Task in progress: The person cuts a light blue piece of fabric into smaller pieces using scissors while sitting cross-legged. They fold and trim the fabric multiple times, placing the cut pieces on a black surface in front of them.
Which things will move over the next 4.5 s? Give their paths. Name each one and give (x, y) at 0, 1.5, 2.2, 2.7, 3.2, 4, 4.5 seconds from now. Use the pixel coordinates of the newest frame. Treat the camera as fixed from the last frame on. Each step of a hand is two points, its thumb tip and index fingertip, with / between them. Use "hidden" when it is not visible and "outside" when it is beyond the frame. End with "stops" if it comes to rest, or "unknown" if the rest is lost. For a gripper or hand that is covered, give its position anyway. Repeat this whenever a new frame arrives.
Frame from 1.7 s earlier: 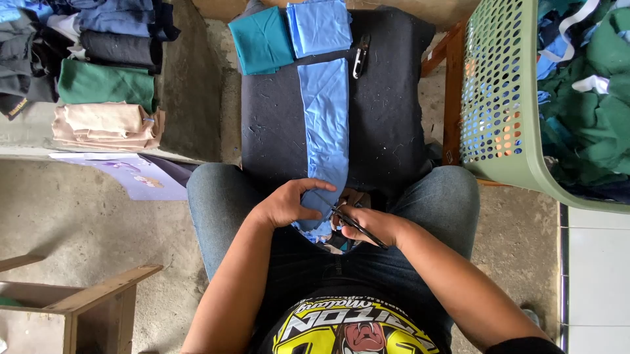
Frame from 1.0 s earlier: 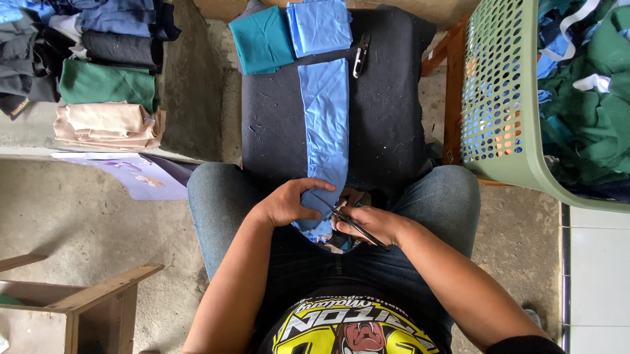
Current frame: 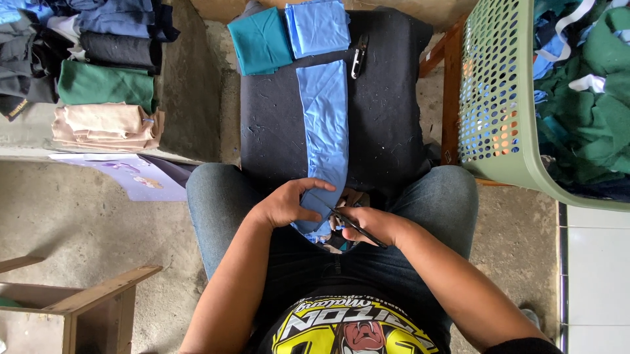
left hand: (321, 218)/(334, 188) (319, 225)/(331, 194) (323, 228)/(334, 193) (318, 225)/(329, 187) (319, 229)/(331, 192) (320, 227)/(327, 205) (322, 227)/(326, 206)
right hand: (333, 232)/(333, 225) (346, 236)/(337, 235) (332, 241)/(341, 232) (348, 248)/(339, 237) (334, 239)/(330, 233) (335, 245)/(342, 238) (329, 237)/(346, 239)

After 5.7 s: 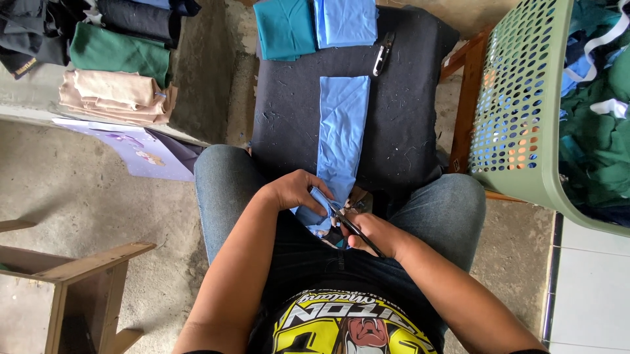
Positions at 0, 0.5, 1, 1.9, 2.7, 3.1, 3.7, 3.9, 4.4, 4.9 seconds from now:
left hand: (325, 216)/(331, 197) (326, 217)/(332, 197) (323, 216)/(331, 197) (325, 217)/(332, 196) (328, 205)/(329, 190) (328, 210)/(330, 196) (328, 207)/(331, 195) (333, 191)/(338, 187) (333, 204)/(332, 196) (333, 212)/(335, 203)
right hand: (345, 241)/(347, 235) (339, 236)/(350, 237) (343, 229)/(345, 237) (332, 232)/(353, 244) (347, 236)/(341, 237) (348, 239)/(347, 240) (333, 221)/(351, 242) (335, 222)/(349, 241) (340, 227)/(353, 247) (351, 226)/(346, 240)

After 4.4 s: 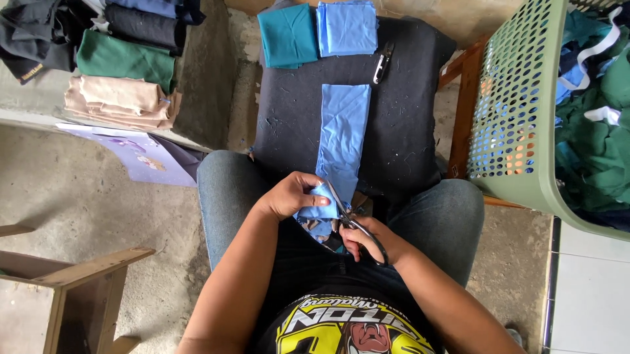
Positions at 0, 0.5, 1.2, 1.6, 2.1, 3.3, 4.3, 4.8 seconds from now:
right hand: (342, 232)/(354, 251) (352, 230)/(346, 244) (341, 226)/(355, 252) (342, 227)/(351, 250) (341, 226)/(344, 245) (351, 240)/(342, 241) (329, 238)/(345, 238) (335, 230)/(350, 242)

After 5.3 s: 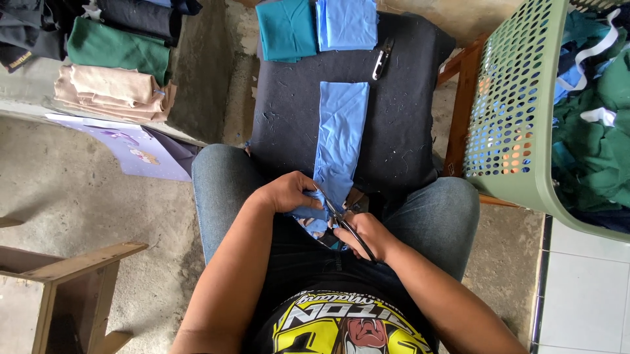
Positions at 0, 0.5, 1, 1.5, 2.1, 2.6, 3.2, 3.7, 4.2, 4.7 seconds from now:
black-handled scissors: (340, 219) (339, 221) (340, 219) (338, 219) (338, 220) (361, 193) (383, 177) (381, 176) (380, 180) (379, 173)
left hand: (325, 209)/(326, 202) (330, 216)/(331, 207) (329, 216)/(327, 209) (326, 214)/(324, 208) (323, 214)/(326, 204) (325, 212)/(331, 201) (332, 232)/(345, 202) (336, 210)/(341, 194) (328, 230)/(344, 200) (311, 211)/(324, 183)
right hand: (335, 230)/(350, 244) (326, 227)/(342, 244) (333, 223)/(347, 244) (330, 223)/(348, 244) (335, 233)/(350, 247) (342, 213)/(355, 211) (342, 183)/(350, 183) (344, 197)/(360, 187) (342, 195)/(356, 195) (356, 193)/(367, 189)

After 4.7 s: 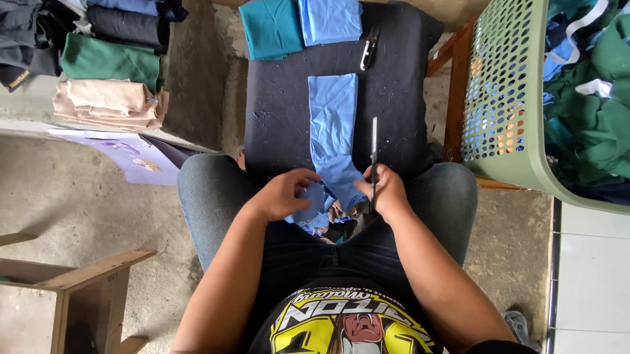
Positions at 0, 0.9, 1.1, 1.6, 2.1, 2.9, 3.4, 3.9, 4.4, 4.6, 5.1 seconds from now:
black-handled scissors: (374, 163) (384, 162) (381, 167) (381, 165) (379, 165) (368, 188) (374, 195) (372, 195) stops
left hand: (307, 205)/(319, 177) (331, 187)/(342, 173) (332, 177)/(336, 165) (336, 168)/(341, 170) (326, 163)/(333, 174) (335, 181)/(333, 173) (337, 192)/(339, 178) stops
right hand: (352, 184)/(363, 180) (358, 166)/(366, 175) (344, 205)/(369, 173) (348, 175)/(365, 177) (347, 175)/(362, 177) (349, 211)/(365, 181) (364, 226)/(387, 189) (360, 222)/(385, 191) (364, 212)/(387, 203) (369, 209)/(388, 207) (373, 208)/(389, 212)

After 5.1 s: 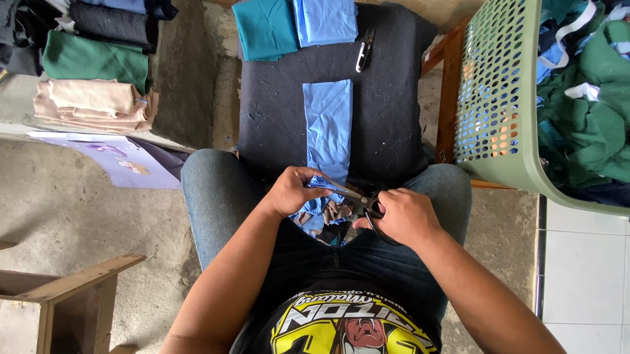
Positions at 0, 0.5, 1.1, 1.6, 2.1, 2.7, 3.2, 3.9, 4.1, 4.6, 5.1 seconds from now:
black-handled scissors: (366, 202) (366, 202) (372, 195) (359, 196) (359, 197) (362, 194) (356, 191) stops
right hand: (370, 212)/(387, 215) (367, 211)/(386, 214) (355, 226)/(386, 201) (355, 212)/(379, 201) (360, 208)/(382, 208) (351, 226)/(383, 196) (361, 200)/(374, 200) (356, 203)/(377, 204) (353, 202)/(377, 205) (362, 201)/(374, 205) (357, 198)/(371, 204)

